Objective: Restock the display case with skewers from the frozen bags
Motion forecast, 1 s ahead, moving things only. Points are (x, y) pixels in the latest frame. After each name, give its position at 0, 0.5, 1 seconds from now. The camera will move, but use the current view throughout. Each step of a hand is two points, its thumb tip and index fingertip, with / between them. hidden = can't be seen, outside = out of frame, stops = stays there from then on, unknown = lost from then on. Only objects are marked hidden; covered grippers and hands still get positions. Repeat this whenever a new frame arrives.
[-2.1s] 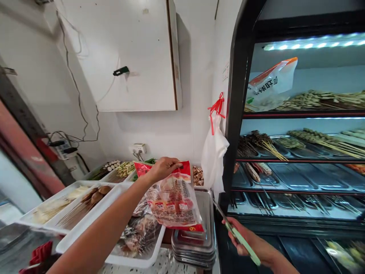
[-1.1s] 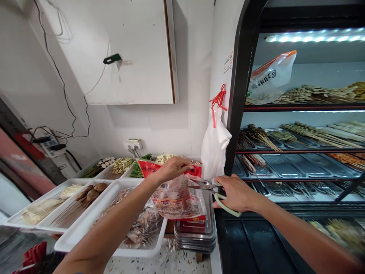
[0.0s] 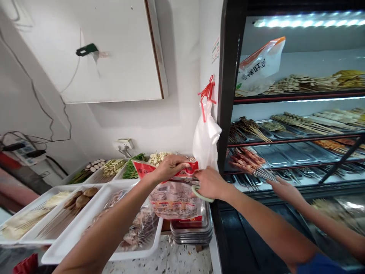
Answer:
green-handled scissors: (193, 184) (201, 182) (208, 204)
left hand: (190, 165)/(191, 169) (181, 153)/(181, 160) (167, 167)/(169, 172)
right hand: (188, 194)/(197, 182) (197, 192)/(205, 185) (208, 204)/(210, 205)

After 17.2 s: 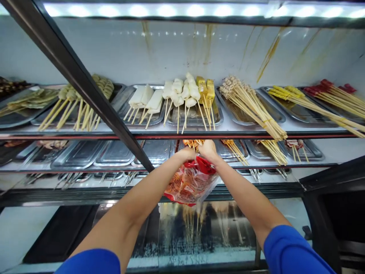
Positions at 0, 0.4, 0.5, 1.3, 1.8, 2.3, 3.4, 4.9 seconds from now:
red and clear plastic skewer bag: hidden (188, 196) (187, 199) (187, 197) (186, 205) (189, 201) (188, 201) (191, 203)

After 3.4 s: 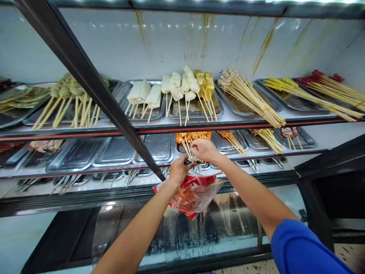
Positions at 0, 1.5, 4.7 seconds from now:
right hand: (193, 153)/(195, 152) (206, 166)/(211, 157) unknown

